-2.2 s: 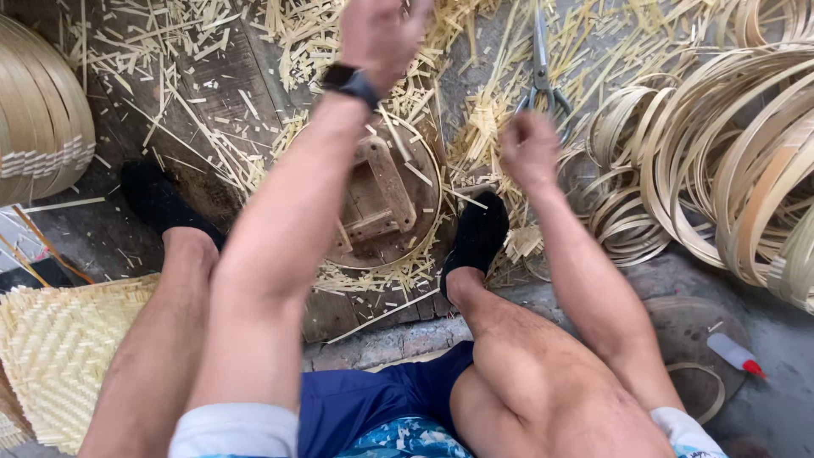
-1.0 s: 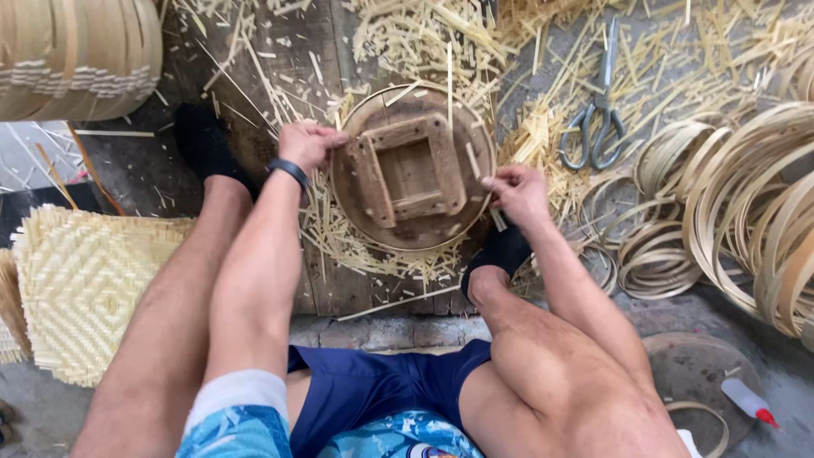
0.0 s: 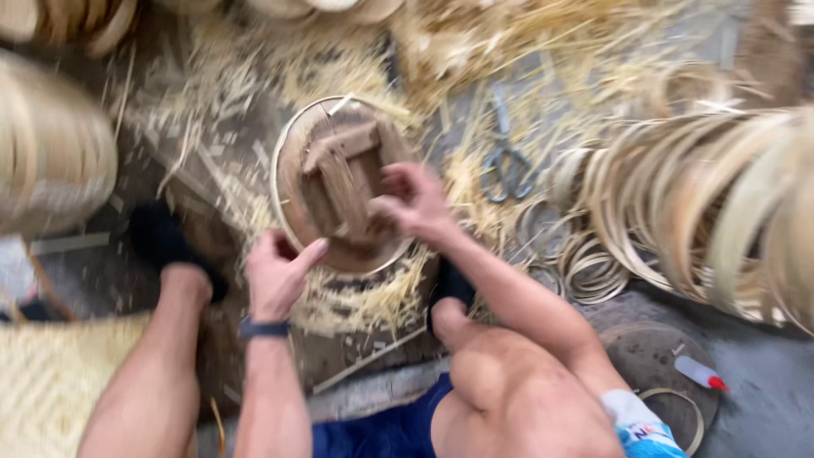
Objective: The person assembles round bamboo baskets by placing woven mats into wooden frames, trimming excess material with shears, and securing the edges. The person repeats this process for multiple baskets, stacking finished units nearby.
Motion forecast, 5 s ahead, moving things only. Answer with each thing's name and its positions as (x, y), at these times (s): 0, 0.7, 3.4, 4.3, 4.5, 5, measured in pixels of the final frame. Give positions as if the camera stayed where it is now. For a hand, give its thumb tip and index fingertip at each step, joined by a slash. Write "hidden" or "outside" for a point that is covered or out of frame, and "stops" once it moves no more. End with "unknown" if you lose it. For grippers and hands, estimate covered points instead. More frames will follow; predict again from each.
round wooden mold: (348, 186) (473, 241) (305, 270) stops
round woven bamboo basket: (341, 186) (308, 180) hidden hidden hidden hidden
square woven bamboo mat: (70, 388) (70, 388) (70, 388) (74, 422) (31, 441) (132, 310)
left hand: (317, 250)/(294, 245) (211, 211)/(225, 186) unknown
right hand: (379, 204)/(392, 176) (529, 211)/(488, 188) (464, 208)/(471, 214) (463, 199)/(467, 205) (461, 199)/(466, 205) (453, 191)/(454, 169)

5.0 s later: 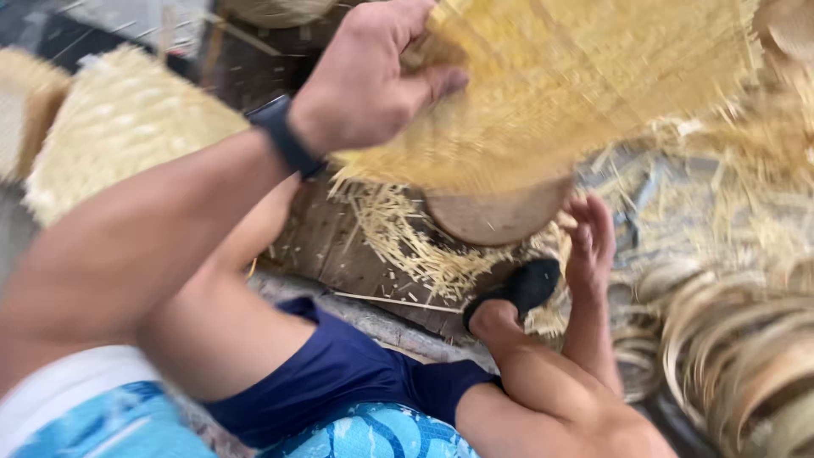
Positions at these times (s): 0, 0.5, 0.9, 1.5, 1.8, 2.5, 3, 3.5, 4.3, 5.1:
square woven bamboo mat: (560, 76) (501, 160) (506, 156) (499, 164) (500, 174) stops
thin bamboo hoop: hidden hidden hidden hidden hidden outside outside (663, 233) (532, 163) (505, 162)
left hand: (454, 83)/(453, 51) (433, 143)/(417, 140) (444, 144)/(430, 143) (433, 149)/(418, 147) (435, 156)/(419, 152) (433, 146)/(401, 108) (560, 200)/(571, 170) (503, 157)/(530, 180) (435, 90)/(444, 100) (434, 132)/(430, 125)
right hand: (578, 222)/(586, 206) (541, 204)/(563, 205) (482, 206)/(504, 169) (482, 210)/(503, 174) (522, 218)/(553, 187) outside outside outside (638, 191)/(642, 184) (577, 189)/(583, 180)

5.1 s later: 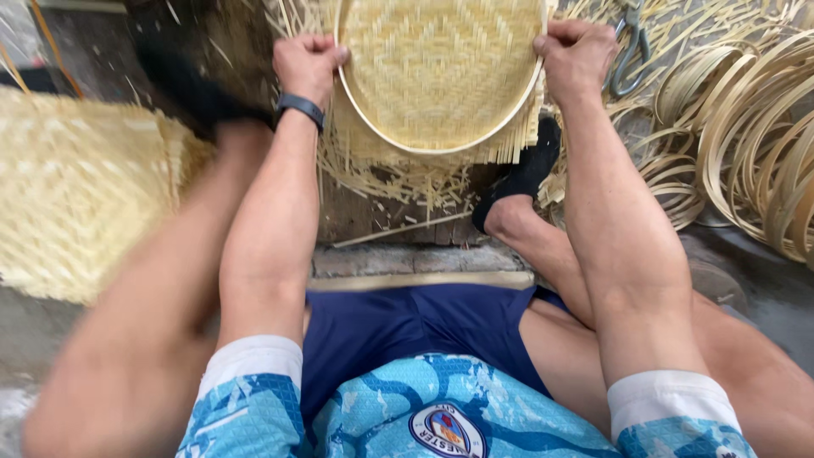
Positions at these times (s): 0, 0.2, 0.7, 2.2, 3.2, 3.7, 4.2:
thin bamboo hoop: (441, 48) (443, 49) (445, 46) (439, 69) (441, 73) (441, 68) (449, 58)
left hand: (343, 49)/(334, 42) (346, 49)/(339, 44) (347, 48)/(340, 39) outside outside outside outside
right hand: (540, 42)/(544, 27) (542, 38)/(546, 21) (547, 47)/(550, 36) outside outside outside (406, 161)/(398, 122)

